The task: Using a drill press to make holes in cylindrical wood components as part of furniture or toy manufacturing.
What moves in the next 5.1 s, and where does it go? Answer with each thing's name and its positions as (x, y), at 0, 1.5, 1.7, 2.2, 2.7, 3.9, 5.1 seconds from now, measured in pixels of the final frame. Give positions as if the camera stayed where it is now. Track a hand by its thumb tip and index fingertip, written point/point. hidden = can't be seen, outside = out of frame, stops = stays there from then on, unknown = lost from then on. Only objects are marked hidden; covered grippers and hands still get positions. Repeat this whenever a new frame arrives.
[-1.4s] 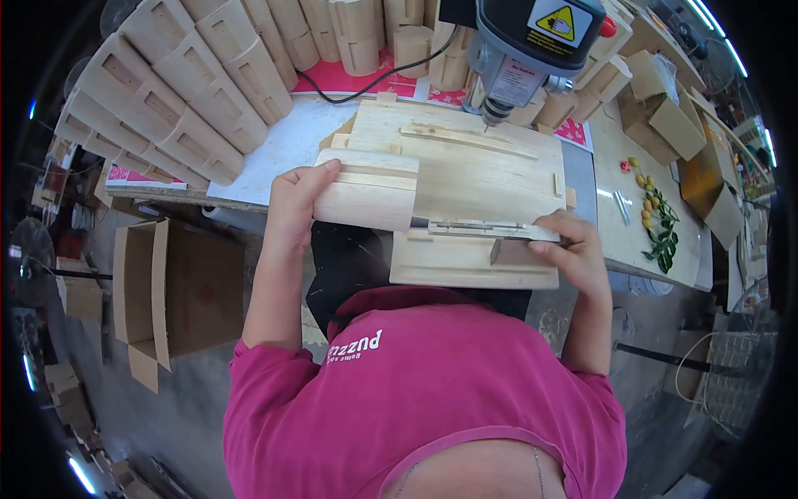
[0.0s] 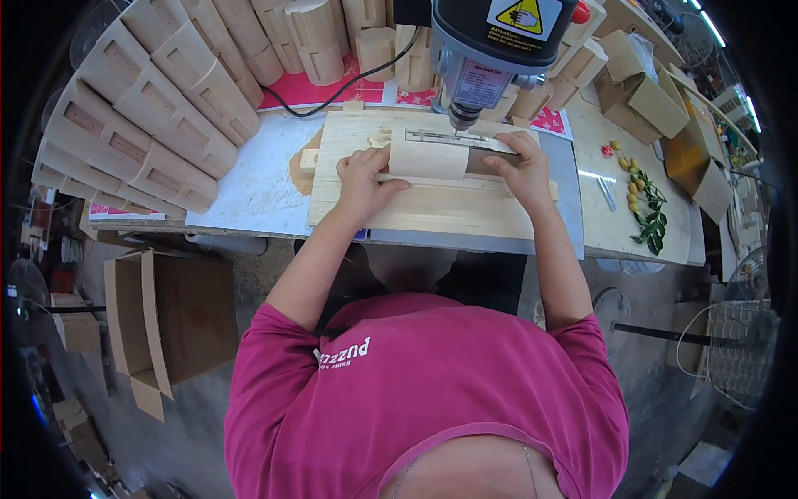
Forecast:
pale grooved wooden cylinder: (429, 157) (427, 159) (442, 160) (454, 161) (455, 158) (321, 197) (245, 143)
wooden drilling jig with metal guide: (474, 168) (471, 170) (485, 172) (495, 173) (491, 176) (458, 260) (450, 254)
drill press lever with red knob: (579, 14) (538, 142) (595, 57) (579, 93) (530, 143) (576, 13) (576, 13)
left hand: (405, 187)/(396, 147) (403, 189)/(395, 156) (411, 190)/(403, 156) (428, 188)/(421, 153) (429, 189)/(421, 153) (295, 182)/(301, 175) (245, 145)/(233, 136)
right hand: (488, 160)/(497, 138) (529, 143)/(526, 138) (573, 26)/(574, 37) (577, 64)/(577, 77) (516, 148)/(513, 142) (505, 229)/(501, 226) (480, 230)/(482, 232)

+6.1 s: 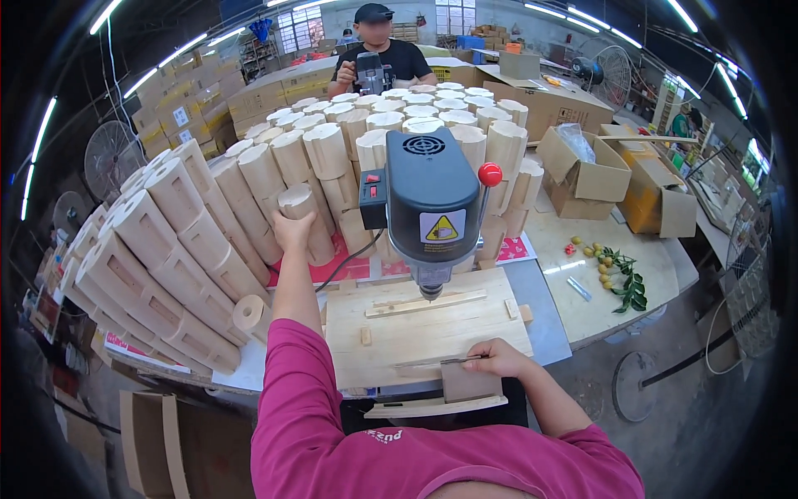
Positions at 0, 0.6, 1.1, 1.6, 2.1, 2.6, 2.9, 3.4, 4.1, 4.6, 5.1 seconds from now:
pale grooved wooden cylinder: (299, 208) (295, 215) (270, 280) (364, 367) (378, 363) (413, 362) (424, 352) (428, 324) (415, 318) stops
wooden drilling jig with metal guide: (451, 387) (448, 385) (440, 411) (445, 355) (448, 357) (453, 354) (464, 353) (464, 328) (453, 318) stops
drill press lever with red knob: (490, 177) (490, 177) (490, 177) (490, 177) (490, 177) (490, 177) (490, 177) (490, 177) (490, 177) (499, 207) (488, 284)
left hand: (313, 212)/(279, 210) (312, 212)/(274, 213) (292, 301)/(252, 261) (358, 387)/(360, 335) (368, 381)/(376, 336) (403, 375)/(399, 322) (404, 387)/(374, 346) (416, 358)/(395, 328) (403, 347)/(391, 319) (403, 348)/(390, 324) (403, 347)/(389, 328)
right hand: (464, 366)/(466, 364) (462, 366)/(464, 363) (471, 383)/(468, 376) (481, 345)/(479, 331) (482, 344)/(479, 330) (480, 344)/(478, 327) (490, 348)/(498, 320) (490, 323)/(502, 311) (508, 274)/(512, 258) (492, 175)/(494, 175) (487, 296)/(483, 290)

